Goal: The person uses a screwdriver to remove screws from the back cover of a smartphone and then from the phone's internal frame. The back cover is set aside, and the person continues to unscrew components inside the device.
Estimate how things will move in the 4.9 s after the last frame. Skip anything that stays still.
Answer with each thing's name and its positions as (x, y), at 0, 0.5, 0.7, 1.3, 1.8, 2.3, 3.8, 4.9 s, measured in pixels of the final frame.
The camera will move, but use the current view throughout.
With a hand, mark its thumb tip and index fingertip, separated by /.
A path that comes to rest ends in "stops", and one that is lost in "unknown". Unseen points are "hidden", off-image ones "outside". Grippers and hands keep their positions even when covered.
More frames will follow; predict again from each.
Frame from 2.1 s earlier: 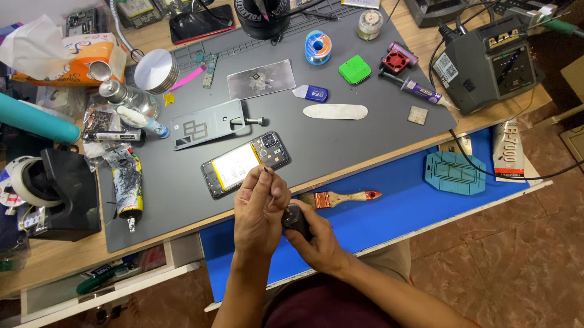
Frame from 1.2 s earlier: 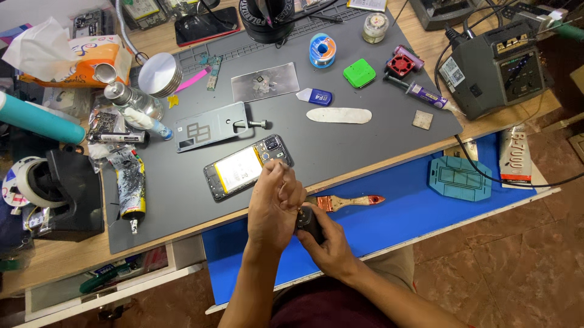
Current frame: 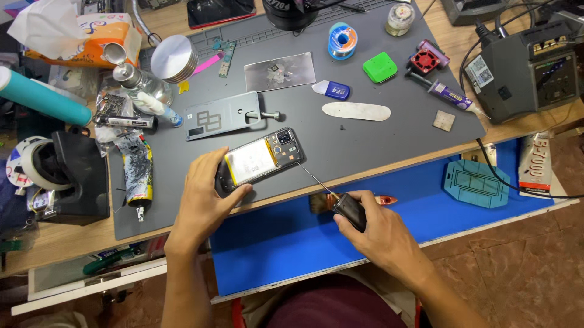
black electric screwdriver with long bit: (348, 209) (348, 206) (343, 210) (343, 210) (340, 210) (336, 212) (323, 222) (321, 225)
left hand: (247, 188)/(228, 150) (256, 198)/(232, 161) (256, 198)/(228, 160) (255, 196)/(224, 160) (256, 195)/(223, 161) (255, 195)/(223, 162) stops
right hand: (337, 219)/(348, 203) (337, 215)/(351, 201) (331, 218)/(345, 204) (331, 219)/(346, 203) (327, 220)/(343, 203) (325, 222)/(339, 204) (311, 233)/(326, 211) (307, 236)/(323, 213)

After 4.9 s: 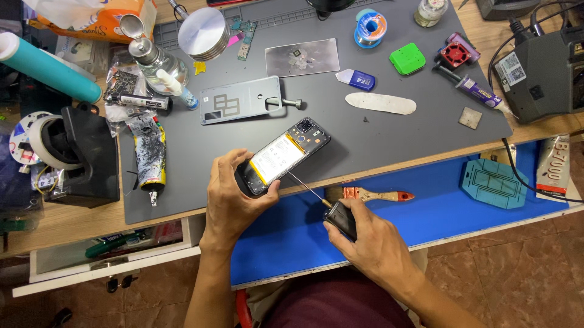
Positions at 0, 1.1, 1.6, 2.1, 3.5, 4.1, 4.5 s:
opened smartphone with exposed battery: (283, 157) (283, 157) (283, 157) (283, 157) (290, 127) (262, 154) (265, 160)
black electric screwdriver with long bit: (340, 218) (337, 220) (335, 221) (334, 221) (392, 185) (368, 188) (358, 164)
left hand: (275, 183)/(245, 152) (275, 183)/(245, 153) (276, 182)/(246, 153) (275, 182)/(245, 154) (307, 144)/(264, 93) (265, 137)/(263, 123) (269, 149)/(261, 114)
right hand: (326, 229)/(342, 206) (325, 232)/(339, 208) (323, 233)/(337, 210) (323, 233)/(336, 209) (375, 192)/(380, 167) (355, 199)/(358, 173) (345, 173)/(353, 144)

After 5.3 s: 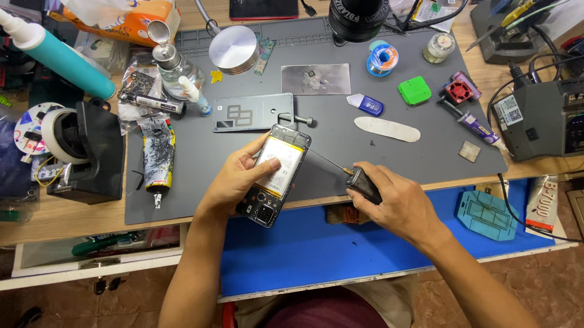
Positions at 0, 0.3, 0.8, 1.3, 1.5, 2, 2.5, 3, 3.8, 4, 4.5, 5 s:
right hand: (349, 191)/(355, 165) (350, 190)/(356, 165) (349, 192)/(355, 167) (350, 193)/(353, 167) (350, 195)/(352, 169) (350, 199)/(351, 172) (348, 199)/(350, 173) (348, 200)/(350, 174) stops

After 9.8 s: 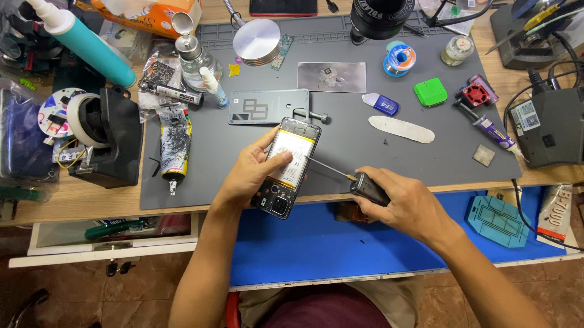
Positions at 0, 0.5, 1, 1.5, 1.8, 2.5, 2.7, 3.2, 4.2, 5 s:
black electric screwdriver with long bit: (368, 188) (367, 191) (367, 193) (363, 192) (363, 187) (361, 190) (362, 191) (362, 192) (360, 198) (362, 193)
left hand: (295, 157)/(287, 124) (295, 155)/(288, 125) (295, 154)/(289, 125) (291, 152)/(285, 126) stops
right hand: (355, 197)/(357, 173) (355, 203)/(355, 177) (355, 204)/(355, 179) (352, 204)/(351, 179) (352, 198)/(351, 173) (350, 202)/(348, 177) (352, 202)/(348, 178) (353, 203)/(349, 180) (354, 211)/(348, 187) (353, 205)/(350, 181)

